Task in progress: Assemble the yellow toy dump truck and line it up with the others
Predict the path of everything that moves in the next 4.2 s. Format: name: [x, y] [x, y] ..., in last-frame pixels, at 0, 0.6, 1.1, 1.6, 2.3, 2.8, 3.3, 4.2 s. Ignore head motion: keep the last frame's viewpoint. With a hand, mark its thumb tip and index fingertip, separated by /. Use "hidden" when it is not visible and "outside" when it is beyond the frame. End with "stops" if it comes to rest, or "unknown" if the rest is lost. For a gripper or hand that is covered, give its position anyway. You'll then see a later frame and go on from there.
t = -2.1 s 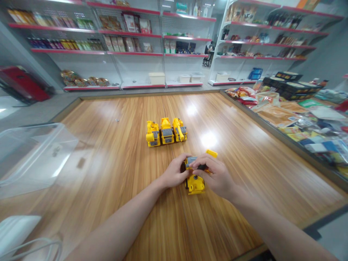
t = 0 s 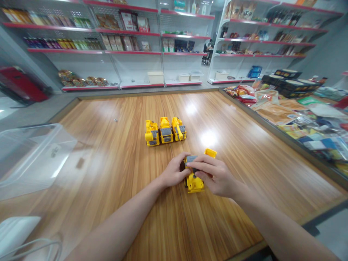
small black screwdriver: [195, 171] [196, 172] [197, 171] [198, 171] [198, 169] [197, 167] [200, 164] [202, 167]
right hand: [200, 174]/[189, 165] [199, 173]/[192, 169] [200, 173]/[190, 170] [198, 174]/[193, 172] [198, 172]/[191, 167] [198, 173]/[190, 160] [199, 170]/[191, 160] [200, 168]/[193, 164]

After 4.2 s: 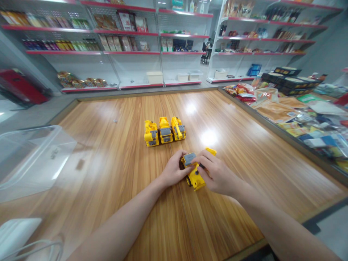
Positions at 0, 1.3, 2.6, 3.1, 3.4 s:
yellow toy truck body with gray cab: [193, 172] [190, 167] [184, 160] [184, 163] [186, 168]
small black screwdriver: [202, 167] [209, 167] [211, 170] stops
left hand: [194, 167]/[192, 158] [191, 163]/[185, 157] [182, 156]/[191, 152] [182, 160]/[195, 159] [184, 163]/[189, 161]
right hand: [200, 168]/[193, 164] [199, 168]/[198, 166] [199, 167]/[199, 164] [201, 166]/[200, 164] [200, 168]/[200, 170]

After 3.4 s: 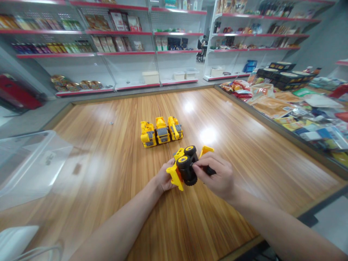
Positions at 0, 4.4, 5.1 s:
yellow toy truck body with gray cab: [184, 167] [177, 166] [176, 152]
small black screwdriver: [208, 170] [198, 164] [194, 154]
left hand: [182, 162]/[187, 160] [176, 166]/[180, 158] [173, 154]/[178, 145]
right hand: [197, 167]/[197, 168] [201, 171]/[196, 157] [196, 157]/[193, 149]

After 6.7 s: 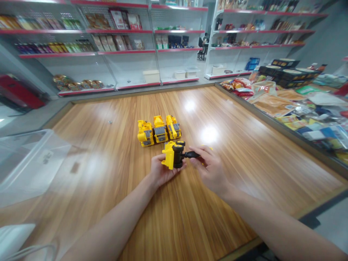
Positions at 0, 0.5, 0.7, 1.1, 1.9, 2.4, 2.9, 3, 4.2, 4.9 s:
small black screwdriver: [190, 154] [193, 154] [193, 153] [195, 156] [188, 165] [189, 163] [189, 170] [189, 170] stops
left hand: [170, 156]/[180, 151] [172, 156]/[180, 149] [173, 153]/[176, 145] [174, 153]/[170, 144] [171, 153]/[181, 148] [171, 155]/[179, 148] [174, 157]/[181, 150] stops
right hand: [194, 158]/[190, 149] [195, 154]/[191, 151] [194, 155]/[191, 150] [194, 154]/[191, 156] [189, 167]/[183, 161] [190, 166]/[184, 159] [191, 171]/[180, 167] [191, 172]/[180, 168] [191, 170]/[182, 162] [192, 169]/[184, 161]

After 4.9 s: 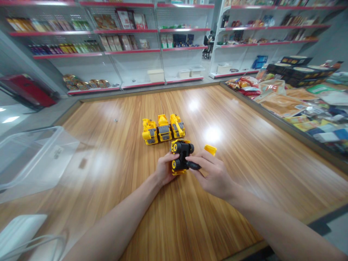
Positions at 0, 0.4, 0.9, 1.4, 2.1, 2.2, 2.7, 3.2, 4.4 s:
yellow toy truck body with gray cab: [182, 157] [182, 157] [182, 157] [182, 157] [177, 155] [179, 155] [175, 151] [184, 156] [193, 160]
yellow toy dump bed: [210, 151] [210, 151] [210, 151] [210, 151] [210, 151] [210, 151] [210, 156] [209, 158] [198, 165]
small black screwdriver: [193, 166] [194, 168] [193, 168] [191, 168] [213, 140] [215, 141] [216, 150] [214, 152] [208, 158]
left hand: [180, 156]/[187, 150] [179, 155]/[188, 151] [180, 156]/[187, 150] [179, 157]/[187, 150] [170, 154]/[183, 149] [170, 154]/[183, 147] [172, 151]/[180, 149] [181, 156]/[185, 147] [191, 169]/[190, 147]
right hand: [195, 168]/[187, 160] [196, 168]/[186, 165] [195, 168]/[185, 164] [192, 169]/[187, 164] [221, 140]/[213, 137] [222, 138]/[213, 137] [211, 149]/[218, 153] [210, 154]/[216, 158] [201, 157]/[207, 164]

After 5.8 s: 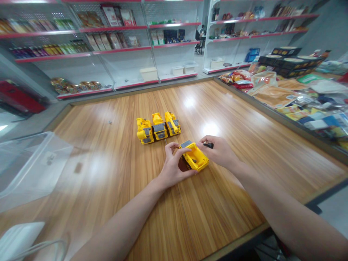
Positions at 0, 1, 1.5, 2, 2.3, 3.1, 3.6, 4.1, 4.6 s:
yellow toy truck body with gray cab: [188, 153] [186, 160] stops
yellow toy dump bed: [196, 157] [191, 152] stops
small black screwdriver: [208, 144] [206, 147] [207, 145] [205, 146] [209, 150] [205, 159] stops
left hand: [197, 172]/[191, 151] [191, 165]/[190, 154] stops
right hand: [198, 145]/[200, 148] [199, 147]/[194, 146] [199, 147]/[196, 151] [197, 148]/[195, 153] [201, 148]/[196, 147] [202, 160]/[196, 160] [201, 160]/[193, 158] [199, 158]/[193, 157] [198, 159]/[195, 161]

